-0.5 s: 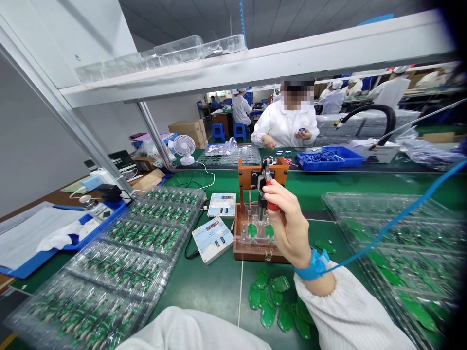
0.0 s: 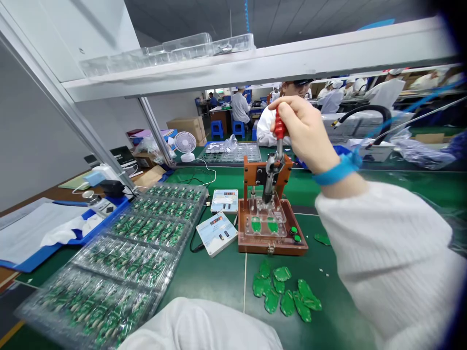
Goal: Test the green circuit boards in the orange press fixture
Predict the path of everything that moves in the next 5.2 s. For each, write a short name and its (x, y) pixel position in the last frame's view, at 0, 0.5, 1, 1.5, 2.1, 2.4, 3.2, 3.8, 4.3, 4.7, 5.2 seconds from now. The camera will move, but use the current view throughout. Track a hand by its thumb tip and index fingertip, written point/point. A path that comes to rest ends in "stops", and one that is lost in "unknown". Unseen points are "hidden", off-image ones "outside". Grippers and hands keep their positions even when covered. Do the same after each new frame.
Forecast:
red-handled press lever: (279, 125) (271, 134) stops
green oval circuit board: (256, 226) (256, 226) (256, 225) (277, 249) (422, 262) (410, 264) (403, 254) stops
green oval circuit board: (273, 227) (273, 227) (275, 226) (284, 242) (429, 261) (417, 262) (407, 263) stops
green oval circuit board: hidden hidden hidden hidden hidden hidden (265, 283) (261, 285) (256, 241) (257, 225) (258, 224)
green oval circuit board: hidden hidden hidden hidden hidden hidden (286, 272) (285, 273) (292, 240) (275, 225) (275, 225)
right hand: (279, 109)/(265, 113) (293, 151)/(291, 147) (272, 222)/(270, 219) (281, 242)/(277, 238) (425, 256)/(424, 255) (408, 256)/(403, 251) (350, 291)/(340, 282) (278, 276)/(285, 272) (291, 248)/(288, 232) (276, 230)/(268, 212) (285, 226)/(277, 210)

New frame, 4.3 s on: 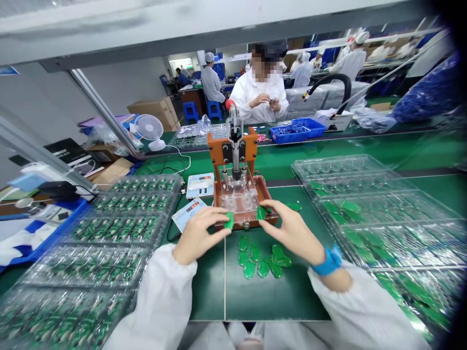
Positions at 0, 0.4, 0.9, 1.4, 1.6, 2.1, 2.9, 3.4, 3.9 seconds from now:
red-handled press lever: (230, 104) (230, 104) (230, 104) (228, 106) (230, 85) (239, 157) (238, 162) (239, 162) (243, 161)
green oval circuit board: (229, 221) (232, 205) stops
green oval circuit board: (261, 213) (247, 202) stops
left hand: (229, 230)/(230, 223) (232, 210)/(231, 205) (230, 212)/(231, 205) (259, 248)/(264, 240) (259, 247)/(263, 240) (260, 247)/(263, 240) (262, 249)/(264, 243) (206, 211)/(207, 191) (202, 221)/(205, 193)
right hand: (262, 221)/(259, 207) (250, 207)/(242, 190) (257, 201)/(249, 187) (235, 77)/(231, 94) (225, 71)/(216, 73) (246, 172)/(231, 157) (243, 181)/(233, 167) stops

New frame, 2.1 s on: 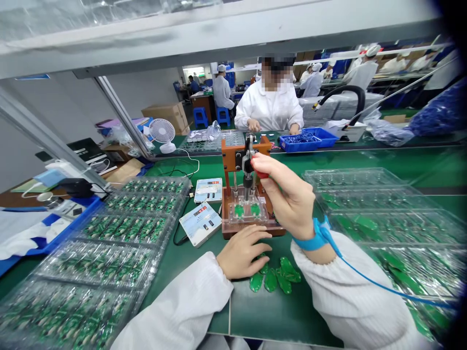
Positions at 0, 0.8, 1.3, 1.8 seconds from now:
left hand: (269, 257)/(272, 250) (271, 260)/(272, 254) (213, 215)/(215, 195) (209, 225)/(212, 197)
right hand: (262, 180)/(249, 165) (257, 189)/(250, 175) stops

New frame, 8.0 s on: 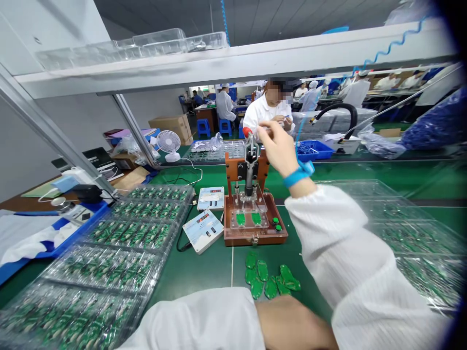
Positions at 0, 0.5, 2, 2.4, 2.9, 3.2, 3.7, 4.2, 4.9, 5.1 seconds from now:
red-handled press lever: (247, 132) (247, 132) (247, 132) (247, 132) (247, 132) (247, 132) (247, 132) (247, 132) (252, 128) (255, 126)
green oval circuit board: (240, 219) (242, 218) (341, 204) (328, 210) (328, 210) (328, 210) (328, 210) (328, 210) hidden hidden
green oval circuit board: (256, 218) (258, 218) (345, 202) (340, 212) (340, 212) (340, 212) (340, 212) (340, 212) hidden hidden
green oval circuit board: (251, 259) (251, 259) (251, 259) (251, 259) (253, 259) (252, 263) (241, 219) stops
green oval circuit board: (263, 270) (263, 270) (263, 270) (263, 270) (264, 271) (262, 270) (260, 218) stops
left hand: outside/(323, 349) (239, 216)/(240, 210) (253, 242)/(258, 239) (249, 246)/(253, 245) (252, 265)/(258, 261) (253, 270)/(258, 262) (241, 223)/(242, 218) (242, 222)/(243, 218) (272, 267)/(275, 256) (272, 265)/(276, 256)
right hand: (261, 131)/(259, 132) (258, 213)/(253, 211) (333, 192)/(339, 192) (318, 205)/(322, 209) (265, 282)/(262, 271) (264, 281)/(258, 267) (261, 224)/(257, 215) (259, 223)/(256, 216) unknown

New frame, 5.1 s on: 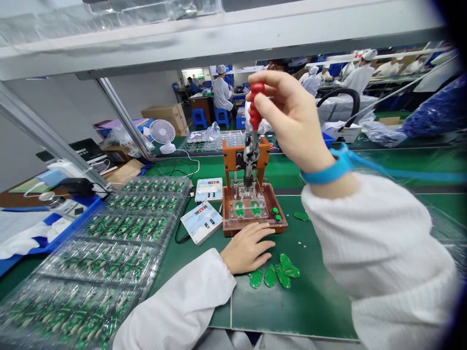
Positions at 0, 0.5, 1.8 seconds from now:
red-handled press lever: (256, 104) (254, 165) (261, 165)
left hand: (271, 254)/(275, 245) (271, 253)/(275, 246) (211, 223)/(213, 196)
right hand: (253, 98)/(245, 90) (258, 184)/(245, 172) (262, 186)/(251, 177)

